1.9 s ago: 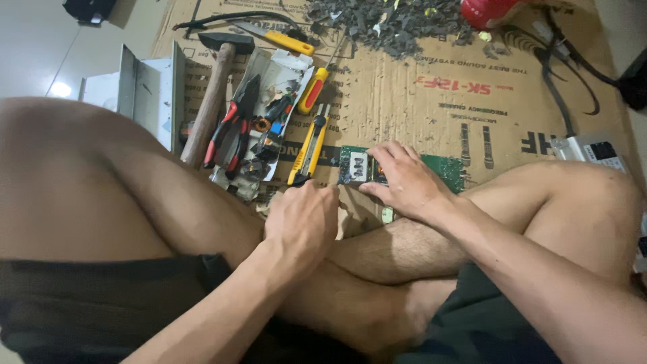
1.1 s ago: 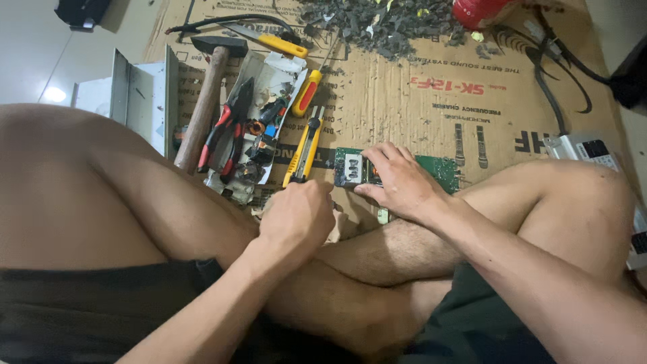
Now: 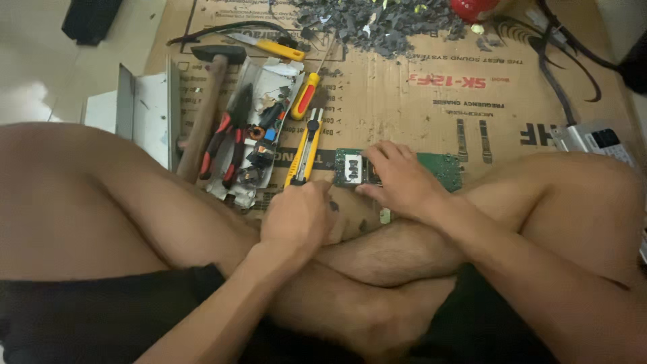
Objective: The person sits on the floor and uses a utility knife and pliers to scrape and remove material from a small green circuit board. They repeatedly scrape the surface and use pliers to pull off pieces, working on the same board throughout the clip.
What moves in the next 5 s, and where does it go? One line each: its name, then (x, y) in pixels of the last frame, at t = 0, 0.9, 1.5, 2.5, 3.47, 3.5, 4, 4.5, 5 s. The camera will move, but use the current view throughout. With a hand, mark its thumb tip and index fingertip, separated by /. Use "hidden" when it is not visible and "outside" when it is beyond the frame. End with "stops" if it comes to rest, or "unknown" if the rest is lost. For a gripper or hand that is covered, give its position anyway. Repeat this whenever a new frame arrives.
left hand: (319, 203)/(327, 198) (320, 190)/(330, 189) (323, 192)/(328, 190) (326, 183)/(328, 176) (340, 202)/(343, 202) (340, 202)/(342, 201) (345, 162)/(350, 158) (322, 179)/(328, 177) (316, 177)/(321, 176)
right hand: (361, 185)/(363, 157) (362, 188)/(362, 156) (362, 190)/(363, 157) (363, 192)/(366, 160) (362, 188)/(366, 155) (362, 188)/(366, 155) (351, 192)/(349, 160) (363, 188)/(364, 154) (360, 187)/(366, 154)

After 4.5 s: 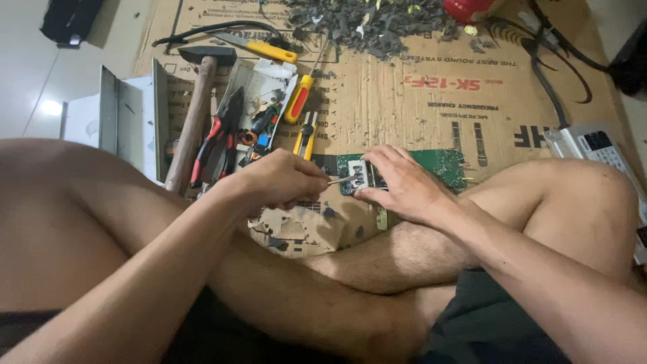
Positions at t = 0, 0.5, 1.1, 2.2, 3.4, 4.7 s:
small screwdriver with amber handle: (318, 185) (311, 188) hidden hidden hidden (323, 206)
left hand: (320, 186)/(326, 184) (314, 184)/(319, 182) (338, 207)/(340, 205) (344, 192)/(343, 194) (317, 207)/(326, 194) (333, 206)/(330, 208)
right hand: (361, 194)/(363, 159) (358, 194)/(365, 159) (361, 194)/(364, 160) (379, 188)/(375, 157) (360, 197)/(365, 161) (357, 194)/(366, 161)

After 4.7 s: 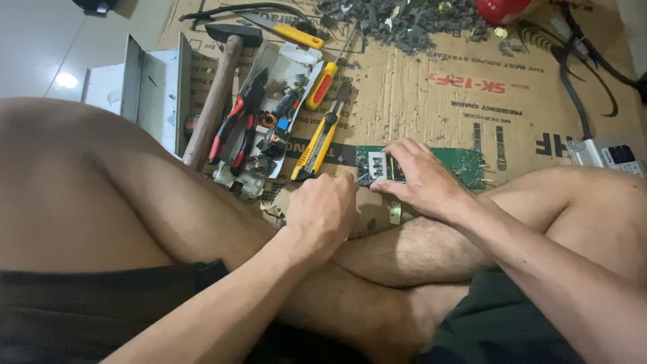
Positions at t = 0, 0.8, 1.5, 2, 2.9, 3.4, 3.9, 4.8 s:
green circuit board: (420, 168) (421, 168) (422, 168) (445, 156) (448, 161) (448, 159) (447, 163) (451, 165)
small screwdriver with amber handle: (340, 193) (342, 196) (343, 197) (345, 191) (348, 207) stops
red and black pliers: (242, 118) (242, 118) (242, 118) (242, 118) (255, 128) (243, 141) (335, 128) (348, 154)
left hand: (350, 194)/(346, 196) (362, 187)/(356, 201) (350, 186)/(343, 204) (337, 199)/(334, 191) (267, 126)/(238, 125) (256, 134)/(247, 143) (309, 155)/(340, 111) (338, 165)/(349, 135)
right hand: (373, 185)/(383, 152) (377, 187)/(385, 153) (375, 186)/(384, 151) (384, 165)/(397, 128) (388, 162)/(387, 154) (386, 179)/(402, 135) (424, 188)/(409, 145) (409, 187)/(408, 146)

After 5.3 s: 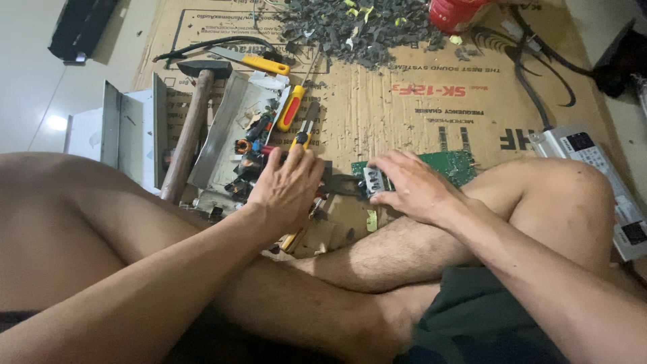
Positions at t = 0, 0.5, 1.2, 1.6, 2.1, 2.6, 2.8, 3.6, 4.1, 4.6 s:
red and black pliers: (313, 181) (311, 181) (320, 188) (310, 182) (308, 191) (305, 175) (307, 175) (313, 161) (315, 160) (316, 156)
left hand: (305, 187)/(314, 169) (308, 191)/(309, 179) (335, 206)/(321, 207) (306, 191)/(304, 180) (306, 196)/(302, 195) (299, 174)/(296, 172) (306, 174)/(303, 170) (312, 175)/(315, 153) (315, 177)/(317, 154) (321, 160)/(325, 148)
right hand: (372, 201)/(371, 164) (371, 200)/(369, 163) (366, 194)/(369, 159) (371, 195)/(369, 161) (368, 192)/(355, 168) (365, 193)/(358, 161) (367, 194)/(372, 158) stops

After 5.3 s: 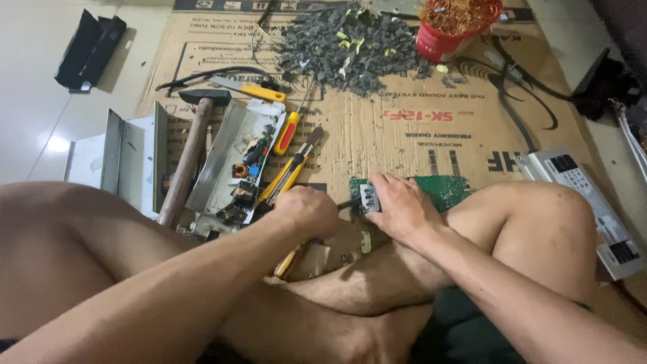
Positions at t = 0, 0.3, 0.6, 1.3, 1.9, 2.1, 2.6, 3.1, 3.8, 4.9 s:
red and black pliers: (313, 212) (306, 217) (302, 217) (304, 223) (300, 223) (301, 222) (303, 224) (301, 229) (300, 235) (288, 209)
left hand: (325, 219)/(322, 225) (314, 237)/(302, 234) (306, 229)/(295, 225) (329, 230)/(307, 212) (322, 224)/(310, 212) (322, 224)/(309, 213) (320, 208)/(310, 202) (322, 214)/(320, 209) (293, 183)/(289, 186) (314, 218)/(306, 199)
right hand: (370, 217)/(374, 188) (367, 216)/(368, 186) (357, 213)/(358, 190) (355, 201)/(356, 184) (353, 199)/(353, 188) (354, 199)/(350, 188) (344, 188)/(341, 186) (332, 211)/(327, 209) (331, 209)/(333, 206) (369, 207)/(372, 177)

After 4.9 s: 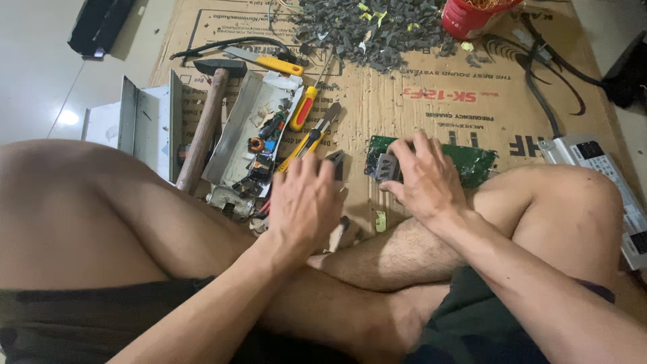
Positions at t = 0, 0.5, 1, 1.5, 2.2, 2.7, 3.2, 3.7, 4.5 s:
green circuit board: (431, 164) (432, 173) (431, 176) (427, 171) (415, 175) (414, 175) (414, 173) stops
small screwdriver with amber handle: hidden (327, 221) (343, 174) (332, 180) (335, 200) (334, 204) (352, 214) (343, 211) (358, 213)
left hand: (331, 195)/(324, 176) (325, 227)/(324, 219) (354, 173)/(355, 175) (343, 179)/(343, 181) (344, 200)/(345, 198) (346, 204)/(350, 202) (352, 212)/(363, 218) (340, 220)/(346, 221) (366, 204)/(372, 216)
right hand: (387, 187)/(392, 157) (396, 185)/(408, 158) (395, 188)/(402, 171) (375, 195)/(399, 166) (380, 203)/(379, 162) (383, 202)/(377, 167) (381, 204)/(381, 165) (382, 203)/(380, 165) (386, 197)/(384, 160)

